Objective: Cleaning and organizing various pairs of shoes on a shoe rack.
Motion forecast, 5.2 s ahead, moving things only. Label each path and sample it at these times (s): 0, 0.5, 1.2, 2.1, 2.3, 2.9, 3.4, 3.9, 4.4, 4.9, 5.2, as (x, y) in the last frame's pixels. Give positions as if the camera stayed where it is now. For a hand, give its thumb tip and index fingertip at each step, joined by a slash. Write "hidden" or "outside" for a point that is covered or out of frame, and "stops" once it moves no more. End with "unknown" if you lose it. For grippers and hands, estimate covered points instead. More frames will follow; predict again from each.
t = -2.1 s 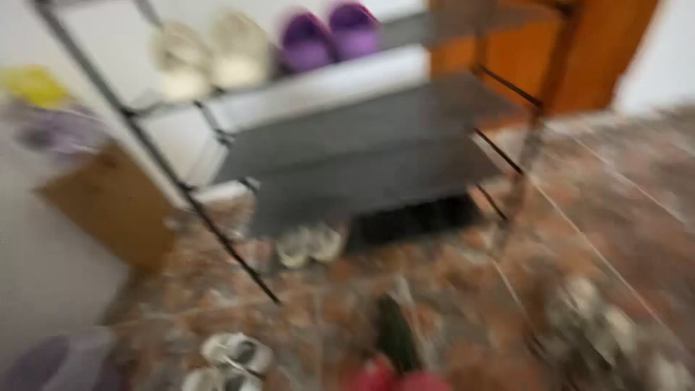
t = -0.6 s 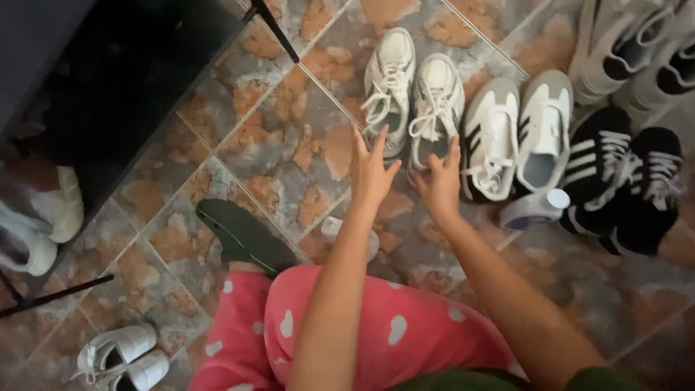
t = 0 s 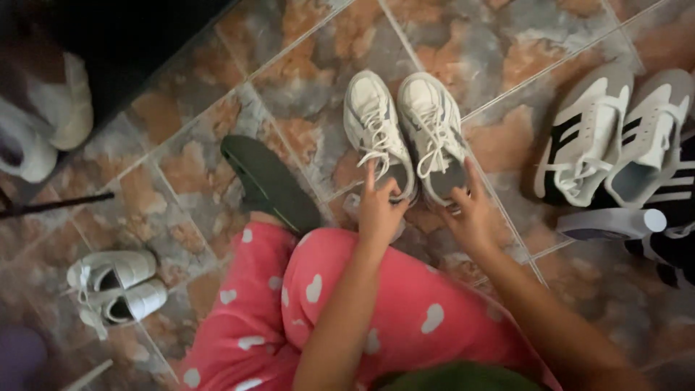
white and grey running sneaker: (377, 133) (378, 144) (372, 140) (359, 138) (360, 138) (374, 144) (374, 144) (374, 144) (374, 144) (364, 143) (367, 143)
white cleaning wipe: (354, 206) hidden hidden hidden hidden (469, 225) (453, 237) (454, 256) stops
left hand: (407, 199)/(393, 194) (404, 210)/(391, 204) (356, 168)/(345, 140) (332, 180)/(321, 168) (335, 178)/(329, 168) (450, 214)/(445, 204) (450, 215)/(448, 206) (439, 182)/(434, 164) (448, 187)/(435, 169) (403, 195)/(389, 178) (383, 190)/(349, 168)
right hand: (440, 208)/(451, 197) (432, 197)/(443, 185) (406, 169)/(398, 139) (383, 232)/(376, 223) (381, 229)/(375, 220) (492, 195)/(495, 211) (473, 229)/(468, 206) (444, 160)/(455, 151) (659, 99)/(627, 86) (398, 161)/(394, 146) (368, 173)/(360, 167)

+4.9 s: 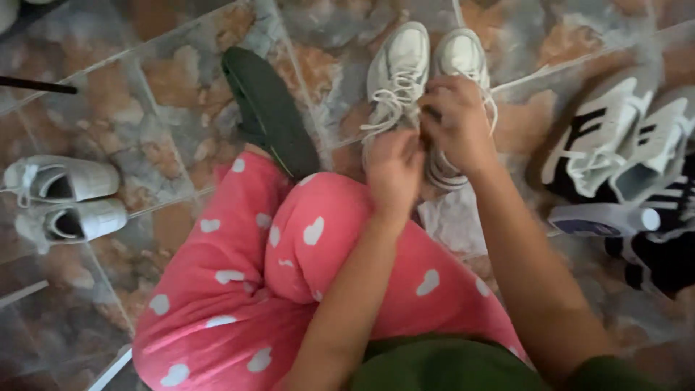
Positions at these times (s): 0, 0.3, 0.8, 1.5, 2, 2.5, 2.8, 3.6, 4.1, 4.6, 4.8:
white and grey running sneaker: (395, 92) (394, 95) (402, 100) (395, 93) (390, 107) (392, 98) (411, 117) stops
white powder bottle with blue label: (601, 220) (601, 220) (601, 220) (601, 220) (601, 220) (601, 220) (601, 220) (536, 248) (520, 278) (513, 219) (504, 195)
left hand: (422, 154)/(413, 134) (398, 149)/(367, 120) (388, 153)/(372, 125) (392, 108)/(388, 101) (300, 122)/(310, 99) (378, 136)/(368, 113) (371, 134)/(369, 119) (513, 241)/(499, 205) (503, 281)/(505, 232) (503, 238)/(487, 185) (412, 166)/(416, 135)
right hand: (428, 117)/(429, 100) (396, 125)/(391, 116) outside/(623, 5) (403, 115)/(411, 108) (397, 129)/(393, 112) (464, 128)/(469, 114) (550, 229)/(556, 219) (502, 236)/(542, 237) (496, 266)/(520, 260) (485, 244)/(510, 201) (502, 215)/(525, 179)

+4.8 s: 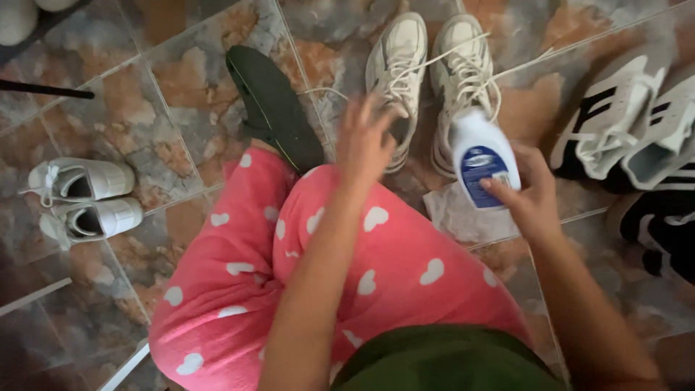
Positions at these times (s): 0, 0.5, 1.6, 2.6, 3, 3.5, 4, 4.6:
white and grey running sneaker: (395, 87) (387, 95) (383, 103) stops
white and grey running sneaker: (463, 87) (463, 87) (445, 95) (440, 95) (475, 118) (542, 144) (517, 167) (451, 138)
white powder bottle with blue label: (483, 161) (398, 138) (507, 134) (569, 94) (545, 94) stops
left hand: (396, 141)/(398, 109) (383, 122)/(382, 107) (451, 123)/(456, 114) (453, 111)/(452, 99) (467, 123)/(462, 112) (475, 173)/(480, 168) (473, 181)/(476, 177) (446, 165)/(452, 149)
right hand: (484, 184)/(505, 148) (437, 163)/(422, 136) (528, 167)/(521, 133) (535, 122)/(591, 97) (559, 122)/(597, 101) (552, 167)/(578, 109) (532, 187)/(564, 125) (447, 194)/(484, 164)

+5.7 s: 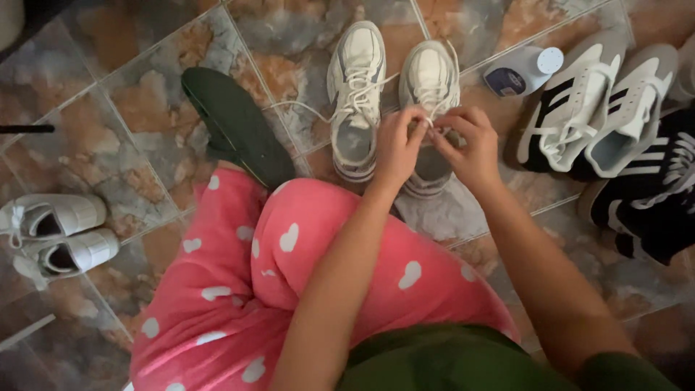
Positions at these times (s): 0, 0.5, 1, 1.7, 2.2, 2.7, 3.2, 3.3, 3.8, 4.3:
white and grey running sneaker: (429, 114) (423, 114) (423, 114) (417, 109) (417, 102) (413, 110) (414, 110) (417, 112) (424, 101) (424, 74)
left hand: (424, 123)/(423, 115) (377, 132)/(371, 135) (441, 177)/(441, 164) (407, 133)/(424, 104) (412, 129)/(421, 109) (408, 133)/(419, 109) (408, 148)/(421, 114) (407, 154)/(422, 114) (422, 163)/(434, 153) (393, 131)/(397, 120)
right hand: (433, 135)/(441, 121) (501, 141)/(515, 140) (449, 170)/(441, 169) (514, 154)/(496, 178) (409, 162)/(414, 146) (435, 155)/(445, 142) (442, 157)/(434, 148) (439, 161)/(429, 154) (441, 133)/(436, 113) (449, 187)/(459, 179)

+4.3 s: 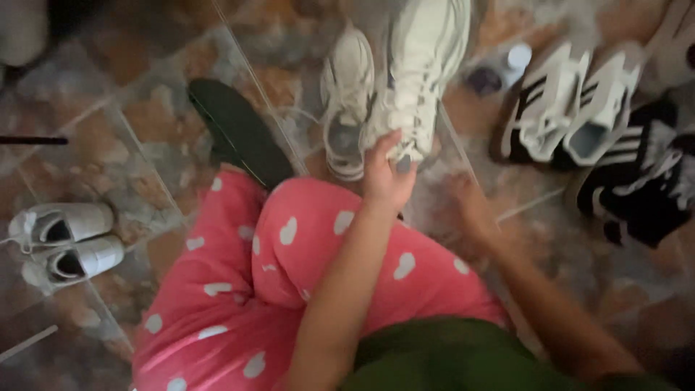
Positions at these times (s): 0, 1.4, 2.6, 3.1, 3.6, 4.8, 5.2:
white and grey running sneaker: (346, 100) (346, 100) (346, 100) (346, 100) (346, 100) (282, 96) (295, 87)
white and grey running sneaker: (417, 78) (432, 137) (426, 111) (427, 112) (398, 101) stops
white cleaning wipe: (440, 206) (512, 34) hidden (490, 169) (497, 201) hidden (482, 193)
left hand: (389, 134)/(393, 123) (420, 189)/(424, 168) (379, 163)/(393, 143) (393, 145)/(404, 130) (384, 141)/(378, 120) (201, 191)/(118, 165) (299, 91)/(249, 44)
right hand: (445, 187)/(454, 180) (479, 104)/(477, 86) (473, 167)/(449, 161) (518, 149)/(485, 152) (495, 172)/(513, 150) (355, 62)/(367, 66) (343, 88)/(350, 101)

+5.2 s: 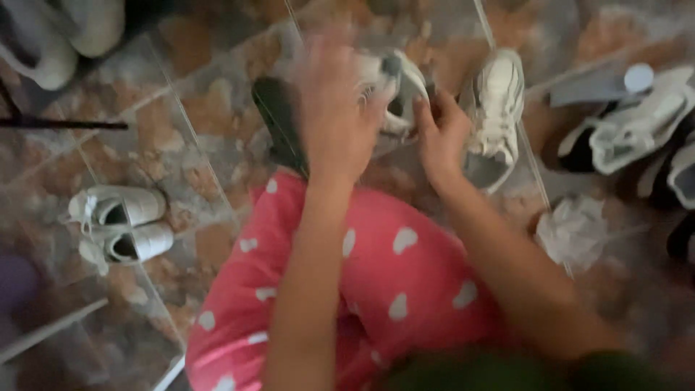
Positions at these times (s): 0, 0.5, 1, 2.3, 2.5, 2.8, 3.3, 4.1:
white and grey running sneaker: (380, 92) (367, 96) (393, 83) (387, 89) (396, 96) (401, 83) (405, 94) (397, 89)
left hand: (385, 97)/(346, 43) (401, 96)/(369, 33) (394, 157)/(379, 123) (410, 153)/(414, 150) (398, 90)/(398, 93) (406, 107)/(406, 84) (399, 118)/(402, 104) (400, 116)/(396, 105)
right hand: (417, 98)/(421, 111) (415, 105)/(418, 115) (415, 94)/(415, 77) (432, 144)/(416, 150) (401, 185)/(413, 194) (383, 204)/(404, 206) (433, 145)/(424, 136) (426, 147)/(429, 131)

